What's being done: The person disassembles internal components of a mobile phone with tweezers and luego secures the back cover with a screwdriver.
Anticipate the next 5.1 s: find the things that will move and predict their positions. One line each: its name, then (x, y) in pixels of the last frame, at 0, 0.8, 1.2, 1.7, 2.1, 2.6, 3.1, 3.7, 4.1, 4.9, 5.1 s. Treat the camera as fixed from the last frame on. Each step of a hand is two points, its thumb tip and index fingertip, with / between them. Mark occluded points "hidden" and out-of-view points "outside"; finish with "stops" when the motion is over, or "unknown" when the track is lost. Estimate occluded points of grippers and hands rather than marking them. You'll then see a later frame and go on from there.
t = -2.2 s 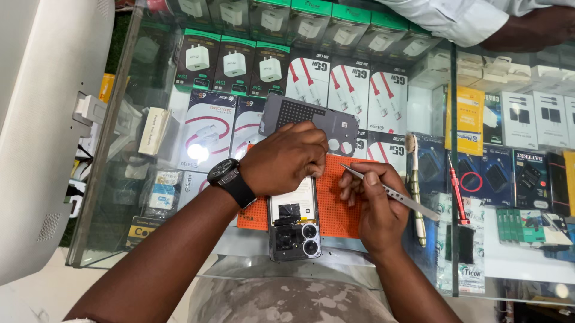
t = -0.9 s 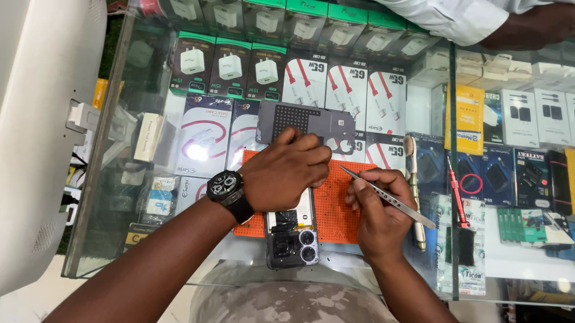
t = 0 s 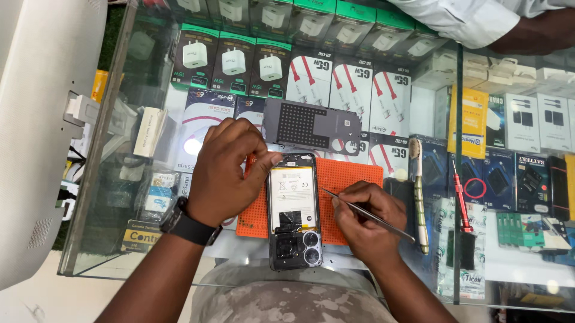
metal tweezers: (369, 215) (346, 227) (345, 221) (355, 213) (366, 209) (350, 218) (357, 216) (358, 218) (353, 224) (364, 217) (363, 216)
left hand: (278, 157)/(261, 157) (287, 190)/(284, 152) stops
right hand: (339, 199)/(343, 198) (325, 199)/(330, 200) (325, 195)/(328, 193) (329, 189)/(335, 188) (336, 189)/(342, 191) (327, 195)/(331, 195) (332, 190)/(336, 190) (330, 197)/(337, 198) (328, 200)/(331, 199) (333, 192)/(336, 192) (332, 193)/(335, 194)

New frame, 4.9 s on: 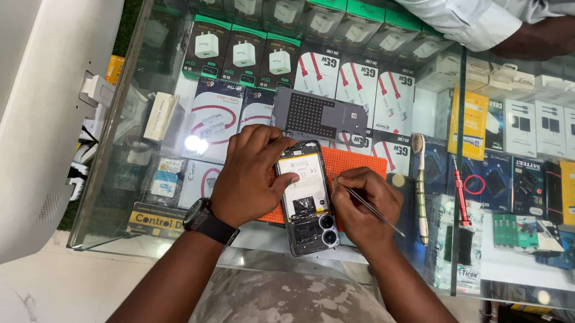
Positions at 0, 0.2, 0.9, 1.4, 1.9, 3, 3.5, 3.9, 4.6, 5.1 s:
metal tweezers: (369, 207) (369, 207) (361, 205) (362, 199) (376, 196) (375, 195) (380, 196) (389, 196) (380, 194) (368, 190)
right hand: (340, 182)/(342, 182) (338, 184)/(342, 184) (332, 180)/(337, 181) (326, 178)/(333, 173) (340, 177)/(342, 169) (341, 179)/(339, 175) (343, 179)/(343, 175) (352, 184)/(351, 180) (342, 183)/(344, 177) (336, 179)/(337, 173)

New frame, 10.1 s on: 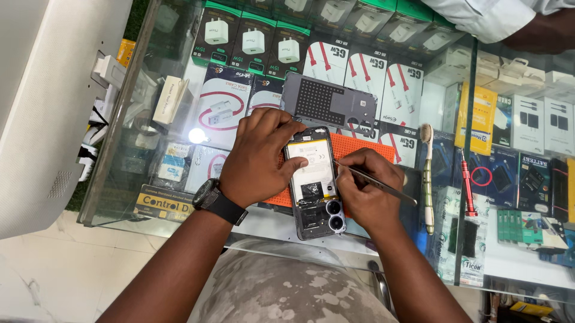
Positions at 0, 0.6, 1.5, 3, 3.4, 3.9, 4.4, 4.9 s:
metal tweezers: (376, 181) (371, 188) (383, 181) (413, 170) (411, 170) (404, 171) (397, 180) (396, 178)
left hand: (305, 166)/(303, 129) (304, 166)/(302, 129) (303, 165)/(303, 129) (333, 157)/(337, 156) (342, 154)/(337, 153) (336, 140)/(326, 138) (343, 168)/(344, 154) (316, 160)/(317, 150)
right hand: (343, 167)/(345, 163) (342, 169)/(344, 164) (351, 168)/(350, 164) (394, 148)/(385, 146) (392, 149)/(383, 147) (388, 152)/(377, 145) (371, 168)/(369, 160) (376, 173)/(372, 163)

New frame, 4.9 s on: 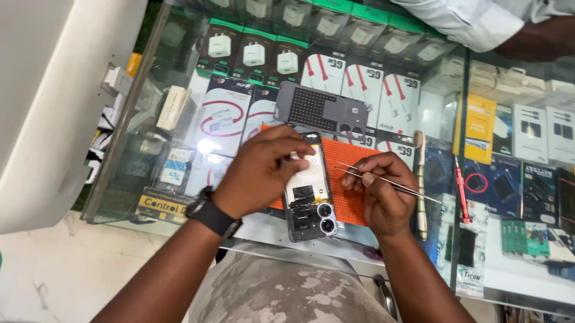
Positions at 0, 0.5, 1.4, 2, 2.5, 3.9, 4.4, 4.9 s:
opened smartphone with exposed battery: (305, 187) (305, 187) (311, 191) (311, 191) (308, 192) (302, 199) stops
metal tweezers: (390, 183) (389, 177) (374, 190) (376, 190) (374, 189) (373, 199) (374, 196) (376, 194)
left hand: (309, 165)/(311, 155) (289, 162)/(281, 165) (319, 200)/(319, 142) (316, 195)/(315, 140) (311, 193)/(312, 141) (307, 196)/(315, 155) stops
right hand: (371, 178)/(366, 168) (368, 171)/(364, 161) (343, 176)/(348, 175) (347, 179)/(349, 175) (340, 174)/(343, 173) (343, 188)/(348, 186) stops

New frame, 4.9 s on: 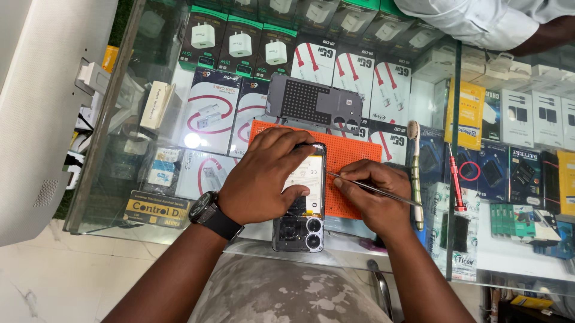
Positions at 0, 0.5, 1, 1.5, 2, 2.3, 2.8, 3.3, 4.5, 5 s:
right hand: (339, 181)/(344, 179) (340, 180)/(345, 176) (339, 178)/(344, 174) (340, 178)/(344, 175) (339, 177)/(344, 175) (340, 177)/(344, 173) (339, 175)/(344, 172) (341, 175)/(345, 171) (340, 174)/(344, 170) (338, 171)/(343, 165)

